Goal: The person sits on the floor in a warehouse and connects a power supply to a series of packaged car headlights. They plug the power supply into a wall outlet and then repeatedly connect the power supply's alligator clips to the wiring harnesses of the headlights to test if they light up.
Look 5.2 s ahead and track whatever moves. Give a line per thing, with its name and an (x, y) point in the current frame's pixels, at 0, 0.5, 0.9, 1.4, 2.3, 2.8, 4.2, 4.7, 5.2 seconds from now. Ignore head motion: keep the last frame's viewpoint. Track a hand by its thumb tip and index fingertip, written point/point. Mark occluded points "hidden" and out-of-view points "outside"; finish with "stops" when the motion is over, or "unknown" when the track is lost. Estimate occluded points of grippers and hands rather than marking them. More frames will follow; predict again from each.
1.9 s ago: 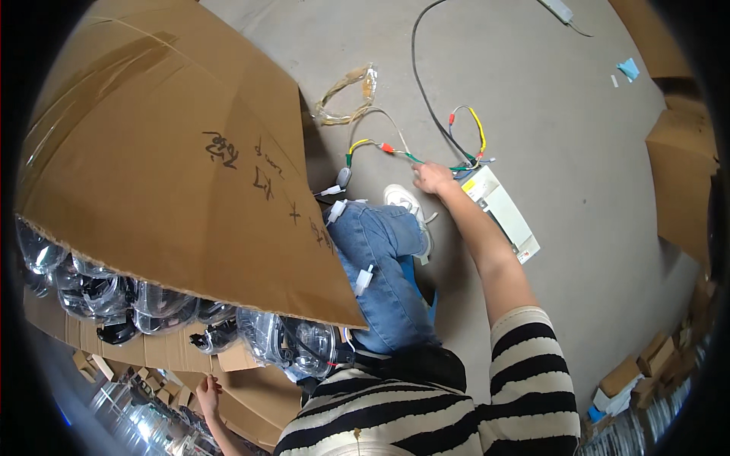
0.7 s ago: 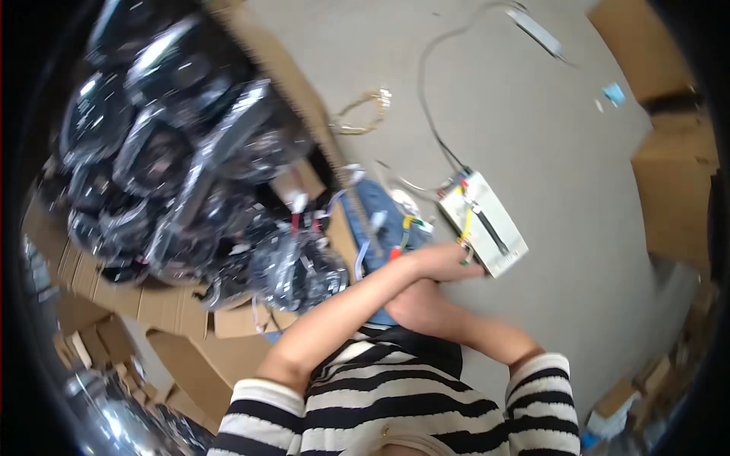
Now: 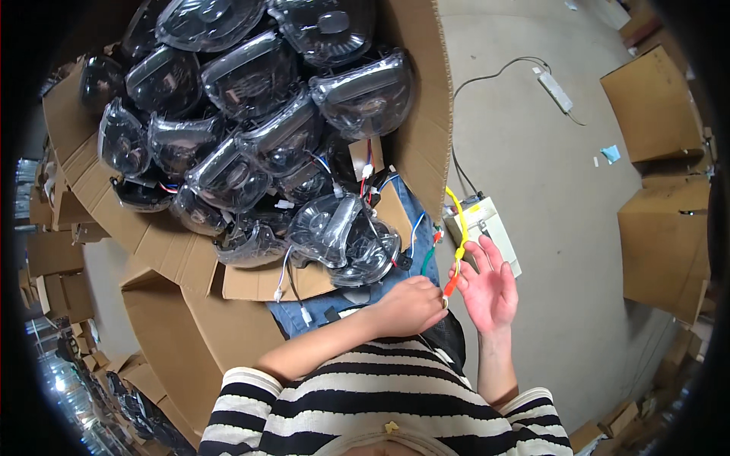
multicolored test cable with white connector: (459, 255) (458, 280) (519, 308) (516, 341) (469, 339) (434, 340) (446, 317) (485, 294) (441, 315)
plastic-wrapped headlight with wires: (370, 258) (370, 258) (370, 258) (370, 258) (370, 258) (370, 258) (339, 268) (353, 263) (352, 265)
left hand: (441, 318)/(437, 308) (454, 295)/(462, 304) (473, 337)/(466, 333) (478, 309)/(489, 288) (473, 314)/(482, 311) (417, 339)/(422, 326) (392, 266)/(380, 260) (411, 310)/(429, 304) (392, 341)/(392, 356)
right hand: (510, 262)/(482, 236) (439, 366)/(437, 360) (566, 282)/(549, 260) (517, 333)/(521, 333) (482, 365)/(491, 361) (437, 353)/(430, 336) (445, 335)/(440, 332) (506, 309)/(505, 306) (438, 329)/(437, 327)

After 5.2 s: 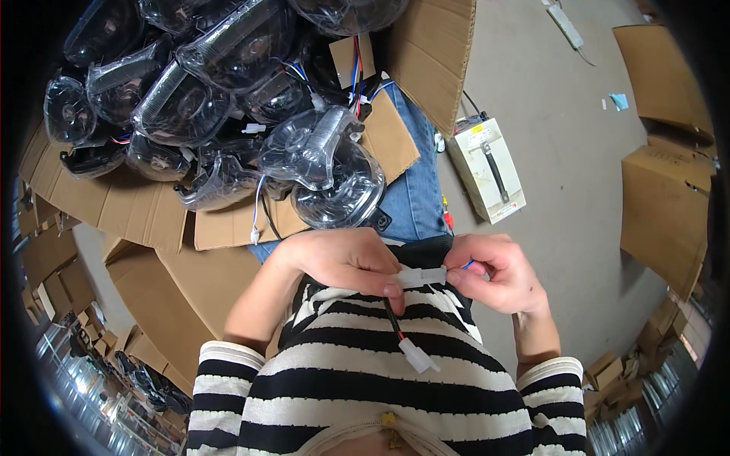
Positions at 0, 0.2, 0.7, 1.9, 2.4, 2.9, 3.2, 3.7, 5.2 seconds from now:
multicolored test cable with white connector: (459, 256) (461, 241) (492, 238) (443, 258) (444, 254) (447, 254) (460, 249) (446, 258) (404, 299)
plastic-wrapped headlight with wires: (340, 192) (339, 192) (338, 193) (335, 195) (331, 195) (332, 198) (331, 198) (326, 201) (193, 341)
left hand: (396, 293)/(396, 309) (402, 294)/(397, 310) (384, 274)/(398, 271) (378, 296)/(393, 288) (379, 297)/(384, 288) (372, 301)/(372, 295) (371, 300)/(371, 293) (378, 303)/(378, 297) (97, 418)/(110, 428)
right hand: (455, 275)/(453, 272) (456, 285)/(457, 282) (500, 278)/(500, 275) (445, 295)/(445, 297) (439, 307)/(442, 306) (432, 309)/(437, 311) (438, 306)/(444, 307) (439, 308)/(444, 310) (414, 306)/(420, 308)

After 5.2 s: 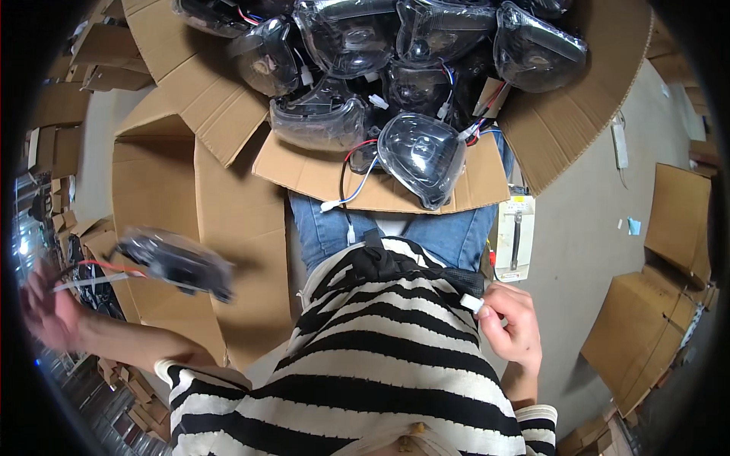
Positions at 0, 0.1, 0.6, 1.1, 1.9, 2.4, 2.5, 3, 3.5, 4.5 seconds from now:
multicolored test cable with white connector: (473, 303) (463, 305) (438, 301) (425, 299) (429, 246) (433, 249) (445, 253) (429, 262) (426, 269) (474, 269)
plastic-wrapped headlight with wires: (179, 263) (149, 240) hidden hidden hidden hidden hidden hidden hidden hidden
plastic-wrapped headlight with wires: (422, 156) (422, 156) (422, 156) (422, 156) (422, 153) (420, 155) (419, 157) (419, 157) (420, 155) (438, 151)
right hand: (481, 312)/(484, 315) (471, 312)/(476, 313) (447, 307)/(452, 309) (436, 306)/(440, 307) (437, 255)/(433, 261) (444, 255)/(443, 262) (455, 261)/(454, 268) (439, 270)/(439, 275) (436, 277)/(437, 278) (481, 276)/(481, 283)

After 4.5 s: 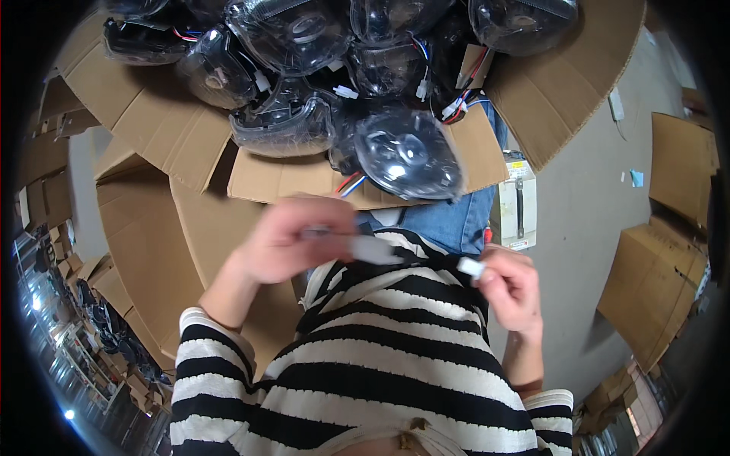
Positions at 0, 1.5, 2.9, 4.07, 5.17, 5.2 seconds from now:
multicolored test cable with white connector: (472, 268) (436, 266) (465, 273) (459, 263) (476, 272) (477, 272)
plastic-wrapped headlight with wires: (282, 122) (298, 119) (325, 159) (347, 157) (359, 157) (361, 155)
left hand: (344, 242)/(348, 245) (291, 159)/(290, 107) (408, 234)/(417, 218) (423, 237)/(430, 235) (409, 245)/(425, 233) (406, 247)/(422, 237)
right hand: (481, 275)/(482, 282) (448, 274)/(451, 279) (477, 279)/(477, 281) (473, 268)/(472, 279) (487, 274)/(482, 284) (488, 277)/(483, 286)

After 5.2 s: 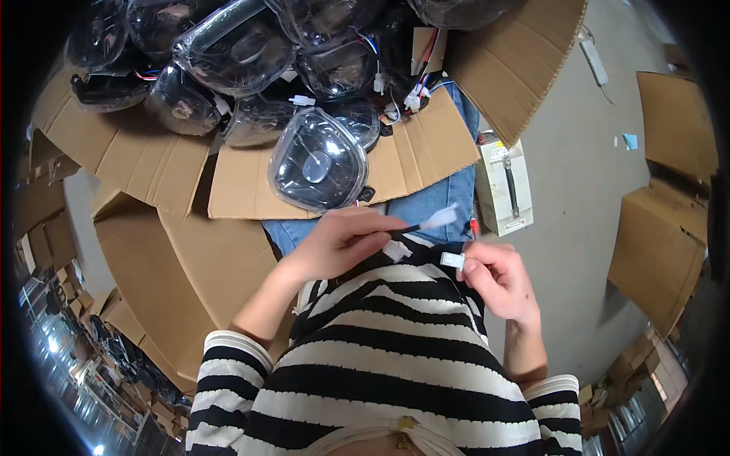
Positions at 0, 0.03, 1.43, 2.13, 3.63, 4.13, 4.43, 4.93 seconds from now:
multicolored test cable with white connector: (455, 261) (455, 261) (465, 258) (463, 250) (444, 262) (430, 257) (420, 262) (409, 258)
plastic-wrapped headlight with wires: (318, 161) (320, 159) (141, 307) hidden hidden hidden hidden hidden
plastic-wrapped headlight with wires: (354, 121) (354, 121) (354, 121) (354, 121) (328, 158) (342, 152) stops
left hand: (382, 241)/(397, 226) (379, 243)/(394, 232) (54, 303)/(50, 294) (336, 195)/(336, 165) (394, 191)/(386, 181) (385, 238)/(400, 218) (378, 237)/(391, 217) (369, 274)/(391, 248)
right hand: (466, 262)/(463, 272) (466, 265)/(464, 275) (475, 263)/(473, 274) (476, 254)/(474, 262) (459, 266)/(458, 268) (446, 257)/(444, 264) (434, 266)/(433, 269) (422, 259)/(423, 266)

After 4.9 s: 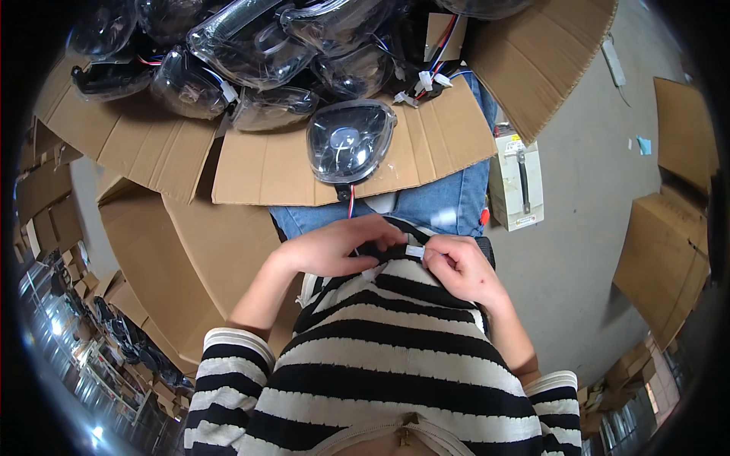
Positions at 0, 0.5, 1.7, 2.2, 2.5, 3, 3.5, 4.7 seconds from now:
multicolored test cable with white connector: (417, 252) (415, 255) (464, 248) (546, 264) (505, 265) (509, 271) (468, 281) (456, 250)
plastic-wrapped headlight with wires: (350, 140) (343, 143) (339, 143) (381, 139) (383, 142) (377, 141) (362, 142) (185, 245)
left hand: (376, 266)/(399, 241) (347, 255)/(363, 240) (370, 216)/(390, 202) (390, 210)/(399, 205) (390, 209)/(400, 203) (385, 210)/(390, 206) (400, 245)/(415, 238) (54, 347)/(51, 335)
right hand: (431, 254)/(431, 260) (430, 258)/(431, 262) (475, 255)/(467, 267) outside outside outside (481, 289)/(479, 293) (466, 257)/(461, 253)

